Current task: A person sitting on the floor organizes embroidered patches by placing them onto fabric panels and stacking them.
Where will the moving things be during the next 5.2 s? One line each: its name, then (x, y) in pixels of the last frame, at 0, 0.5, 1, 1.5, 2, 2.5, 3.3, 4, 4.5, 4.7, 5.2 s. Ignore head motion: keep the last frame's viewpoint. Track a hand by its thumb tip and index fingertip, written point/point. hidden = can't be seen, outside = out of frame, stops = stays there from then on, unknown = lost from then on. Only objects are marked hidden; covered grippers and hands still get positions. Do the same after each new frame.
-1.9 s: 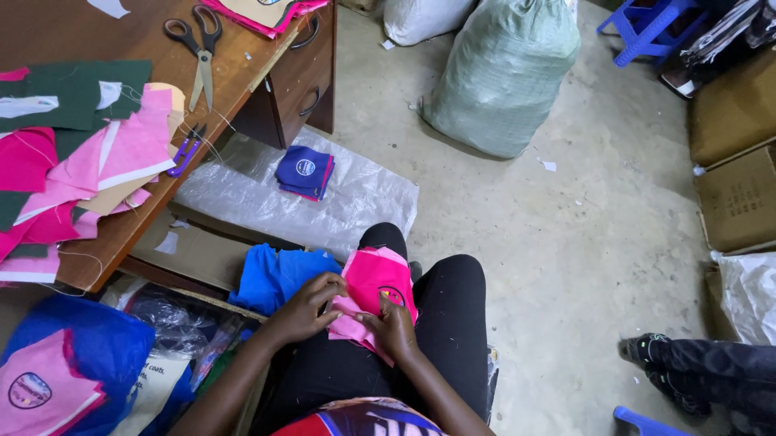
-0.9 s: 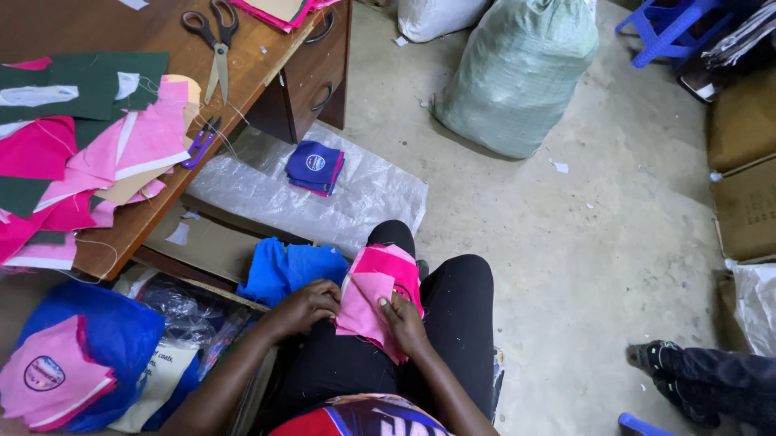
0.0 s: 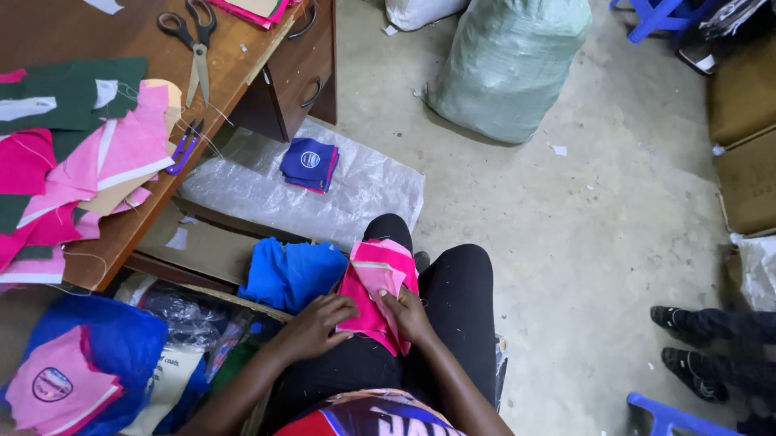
left hand: (351, 334)/(355, 319) (353, 311)/(350, 311) (387, 284)/(387, 282) (342, 322)/(347, 314) (375, 296)/(386, 281) (376, 334)/(383, 317) (370, 301)/(367, 305) (378, 329)/(374, 310) (354, 298)/(355, 295) (380, 294)/(380, 289) (358, 312)/(360, 308)
right hand: (385, 295)/(388, 308) (381, 297)/(385, 309) (381, 301)/(386, 314) (383, 295)/(382, 310) (373, 308)/(386, 317) (389, 293)/(393, 308) (384, 294)/(389, 313) (386, 294)/(385, 302) (380, 298)/(385, 309) (370, 313)/(383, 311) (387, 296)/(386, 306)

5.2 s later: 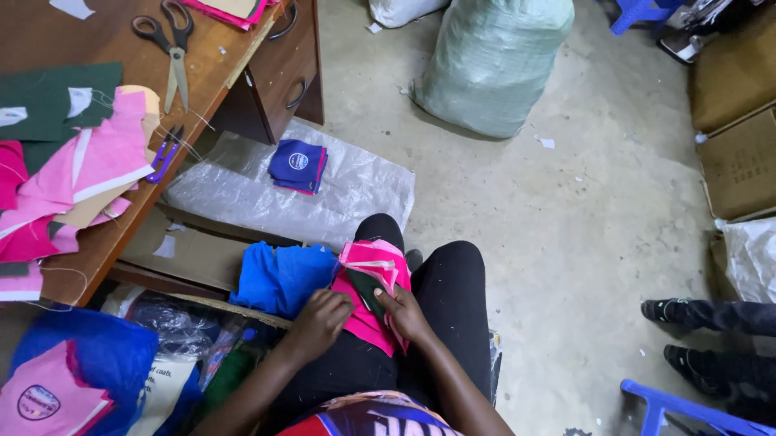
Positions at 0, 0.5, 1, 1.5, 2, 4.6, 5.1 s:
stack of pink and green fabric panels: (371, 293) (377, 294) (371, 294) (372, 293) (371, 289) (394, 200) (394, 200)
left hand: (351, 314)/(353, 310) (369, 290)/(366, 284) (343, 339)/(349, 323) (359, 293)/(361, 292) (364, 334)/(371, 312) (352, 238)/(355, 242) (211, 161)/(209, 131)
right hand: (380, 296)/(379, 306) (363, 309)/(378, 310) (377, 295)/(380, 304) (376, 293)/(382, 310) (382, 290)/(381, 301) unknown

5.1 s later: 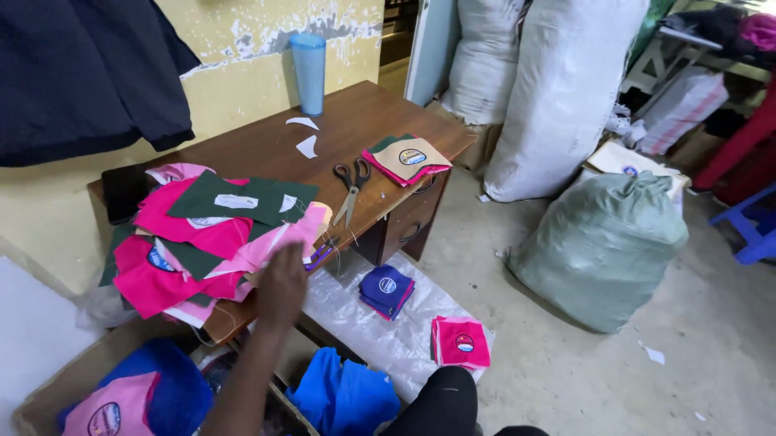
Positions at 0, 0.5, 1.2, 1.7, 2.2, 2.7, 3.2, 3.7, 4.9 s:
dark green panel with round patch: (230, 200) (203, 229) (416, 401) (415, 425) (408, 415) (400, 417) (403, 427) (387, 405) (387, 405)
hot pink panel with round patch: (192, 223) (192, 223) (192, 223) (192, 223) (192, 223) (107, 228) (277, 233) (438, 403) (409, 417)
left hand: (295, 265)/(302, 241) (232, 239)/(231, 222) (385, 408)/(388, 405) (395, 415)/(411, 388) (226, 266)/(218, 236) (181, 236)/(145, 240) (233, 268)/(238, 258) (392, 407)/(405, 411) (374, 402)/(367, 398)

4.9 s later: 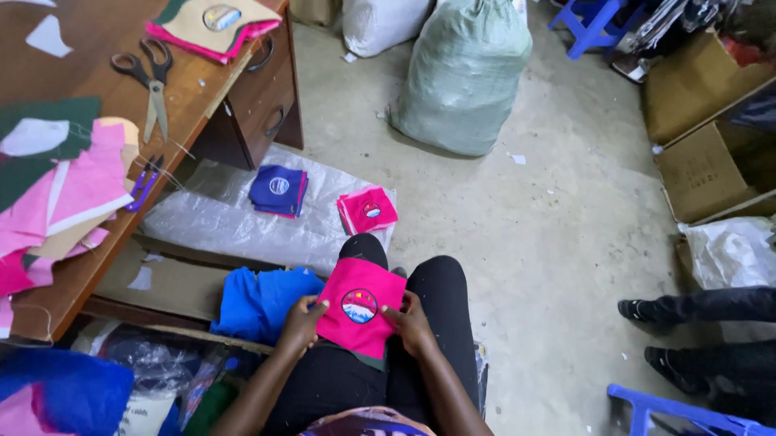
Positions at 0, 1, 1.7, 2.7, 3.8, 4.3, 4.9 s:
hot pink panel with round patch: (360, 306) (348, 307) (343, 313) (343, 346) stops
tan panel with round patch: outside outside (161, 196) (356, 306) (359, 306) (346, 303) (355, 299)
left hand: (324, 302)/(318, 302) (106, 212)/(103, 200) (92, 236)/(90, 214) (324, 285)/(327, 273) (323, 300)/(333, 309) (384, 317)/(382, 290) (223, 224)/(229, 217)
right hand: (382, 306)/(400, 291) (340, 309)/(350, 283) (357, 291)/(368, 264) (384, 304)/(389, 300) (389, 330)/(388, 323) (379, 337)/(376, 332) (363, 324)/(368, 300)

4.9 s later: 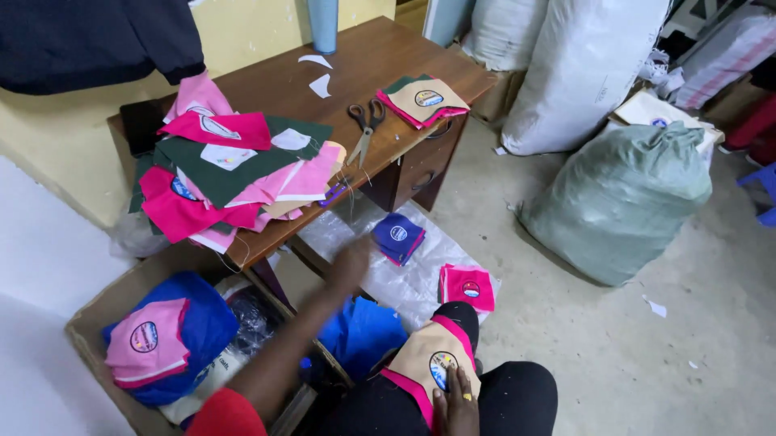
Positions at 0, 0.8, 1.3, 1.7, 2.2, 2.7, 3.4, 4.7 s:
tan panel with round patch: (434, 363) (436, 366) (435, 364) (435, 363) (436, 365) (461, 401) (441, 331) hidden
dark green panel with round patch: (223, 163) (225, 160) (221, 161) (225, 160) (257, 174) (446, 316) (445, 382) (436, 367)
hot pink panel with round patch: (218, 130) (218, 130) (218, 130) (218, 130) (218, 130) hidden hidden (234, 154)
left hand: (367, 246)/(372, 243) (259, 186)/(249, 174) (240, 182)/(238, 185) (246, 184)/(248, 180) (268, 180)/(250, 174) (420, 296)/(426, 300) (419, 350)/(423, 344) (262, 188)/(265, 173)
right hand: (436, 391)/(449, 369) (455, 384)/(461, 376) (456, 383)/(460, 377) (454, 385)/(459, 380) (457, 383)/(461, 379) (498, 390)/(472, 368) (471, 403)/(466, 392) (443, 384)/(447, 364)

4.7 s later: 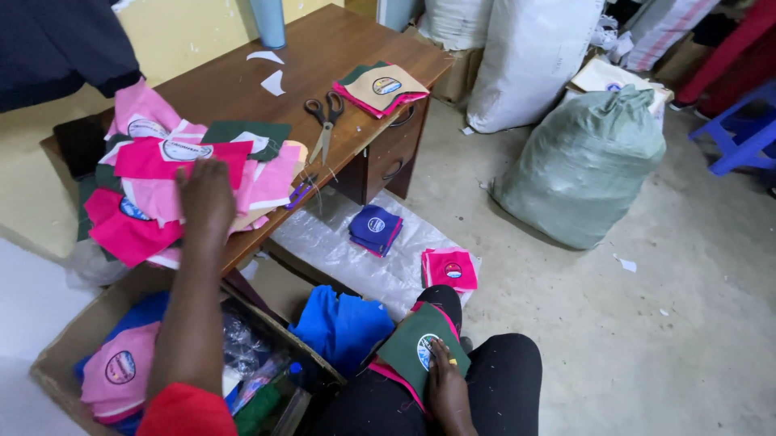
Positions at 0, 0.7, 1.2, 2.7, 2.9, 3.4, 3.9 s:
dark green panel with round patch: (423, 349) (425, 346) (431, 409) (431, 409) (431, 409) hidden hidden
hot pink panel with round patch: (182, 157) (218, 175) (412, 355) (439, 354) (432, 356) (424, 355) (417, 351)
left hand: (221, 189)/(224, 173) (227, 193)/(222, 186) (446, 343)/(435, 335) (424, 372)/(409, 380) (454, 355)/(468, 340) (447, 355)/(439, 319) (376, 309)/(375, 313)
right hand: (431, 365)/(434, 345) (430, 359)/(434, 346) (435, 359)/(444, 336) (460, 376)/(460, 362) (460, 380)/(459, 372) (453, 359)/(473, 335) (416, 361)/(444, 335)

